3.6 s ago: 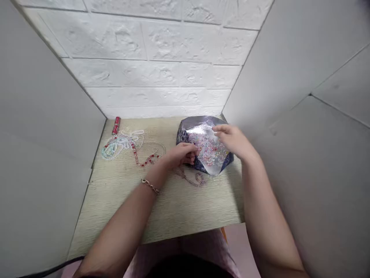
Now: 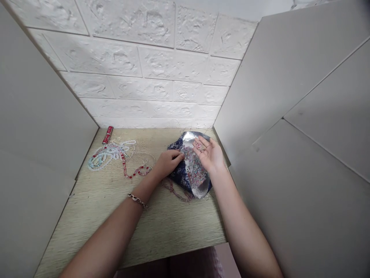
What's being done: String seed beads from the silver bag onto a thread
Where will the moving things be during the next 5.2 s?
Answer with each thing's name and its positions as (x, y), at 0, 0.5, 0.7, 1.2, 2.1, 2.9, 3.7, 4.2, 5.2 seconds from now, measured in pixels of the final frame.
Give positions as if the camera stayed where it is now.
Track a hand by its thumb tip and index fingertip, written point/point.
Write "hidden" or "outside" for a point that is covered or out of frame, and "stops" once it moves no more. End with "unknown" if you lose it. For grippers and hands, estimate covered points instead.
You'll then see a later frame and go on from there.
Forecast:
left hand: (184, 156)/(184, 163) (184, 156)/(184, 162) (184, 156)/(184, 162) (184, 156)/(184, 164) (184, 155)/(185, 160) (167, 145)/(169, 153) (165, 144)/(169, 154) (168, 145)/(170, 155) (174, 145)/(173, 156)
right hand: (211, 139)/(198, 137) (215, 135)/(203, 134) (215, 134)/(205, 130) (205, 153)/(199, 145) (197, 151)/(194, 152) (195, 153)/(191, 152) (181, 155)/(181, 153) (181, 155)/(178, 149) (182, 152)/(181, 153)

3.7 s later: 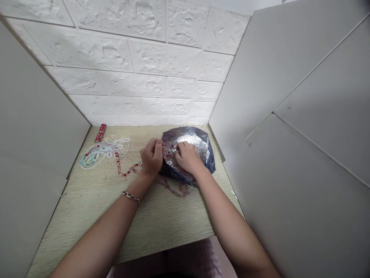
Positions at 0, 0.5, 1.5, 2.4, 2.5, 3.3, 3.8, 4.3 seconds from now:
left hand: (159, 141)/(163, 151) (162, 142)/(164, 152) (168, 142)/(167, 153) (171, 143)/(169, 154) (172, 143)/(169, 155) (171, 144)/(170, 155) (171, 144)/(171, 155) (172, 146)/(176, 151)
right hand: (175, 152)/(176, 150) (176, 152)/(173, 146) (177, 149)/(176, 150) (184, 150)/(178, 153) (183, 150)/(178, 153) (181, 142)/(180, 146) (183, 141)/(182, 144) (186, 136)/(186, 146)

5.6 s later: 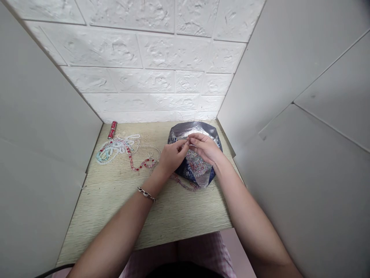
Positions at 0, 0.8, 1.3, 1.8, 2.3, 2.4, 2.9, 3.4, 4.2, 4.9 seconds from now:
left hand: (188, 144)/(188, 151) (188, 145)/(188, 153) (191, 143)/(188, 152) (190, 139)/(186, 150) (188, 137)/(185, 148) (188, 137)/(185, 149) (186, 136)/(183, 147) (192, 145)/(190, 151) (186, 143)/(184, 147) (191, 144)/(192, 148)
right hand: (191, 140)/(190, 136) (190, 143)/(189, 139) (190, 143)/(188, 140) (190, 138)/(188, 142) (189, 140)/(185, 139) (189, 139)/(186, 140) (188, 137)/(187, 141) (218, 120)/(208, 128) (225, 122)/(217, 125) (195, 132)/(192, 135)

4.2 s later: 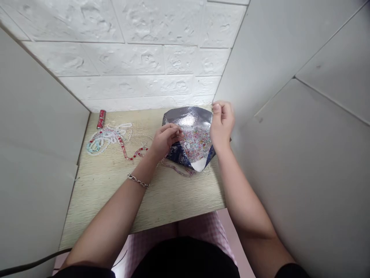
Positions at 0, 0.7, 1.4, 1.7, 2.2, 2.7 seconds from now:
thread strung with pink seed beads: (179, 170) (178, 170) (178, 168) (179, 169) (172, 170) (162, 158)
left hand: (178, 129)/(176, 134) (184, 131)/(185, 135) (183, 132)/(184, 137) (184, 131)/(184, 137) (193, 100)/(192, 119) (177, 99)/(170, 103)
right hand: (219, 105)/(210, 109) (188, 117)/(185, 121) (192, 112)/(189, 110) (191, 117)/(186, 116) (187, 110)/(182, 123) (163, 97)/(180, 111)

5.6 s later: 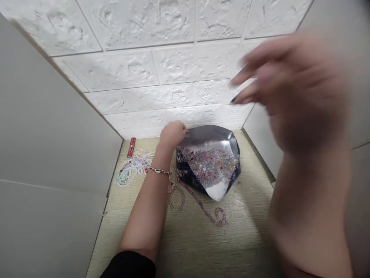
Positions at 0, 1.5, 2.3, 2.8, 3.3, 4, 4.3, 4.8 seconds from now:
thread strung with pink seed beads: (205, 209) (206, 184) (210, 164) (186, 149) (197, 149) (216, 188) stops
left hand: (188, 132)/(185, 136) (167, 53)/(170, 73) (228, 133)/(217, 145) (153, 51)/(169, 75) (152, 18)/(143, 89) (211, 146)/(201, 152) (208, 150)/(202, 152) (194, 148)/(196, 147)
right hand: (232, 93)/(217, 90) (194, 161)/(197, 167) (219, 104)/(211, 124) (188, 175)/(181, 172) (197, 148)/(203, 157) (219, 161)/(217, 162) (215, 157)/(210, 154) (207, 164)/(206, 156)

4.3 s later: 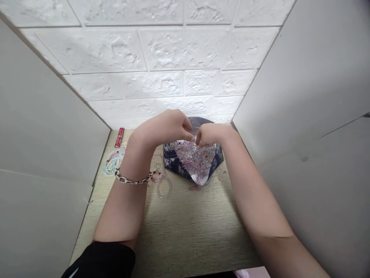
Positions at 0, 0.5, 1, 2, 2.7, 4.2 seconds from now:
left hand: (194, 139)/(188, 141) (181, 138)/(184, 138) (189, 136)/(190, 141) (204, 125)/(205, 125) (190, 131)/(190, 131) (186, 133)/(186, 135)
right hand: (203, 148)/(198, 146) (195, 155)/(195, 148) (195, 140)/(197, 144) unknown

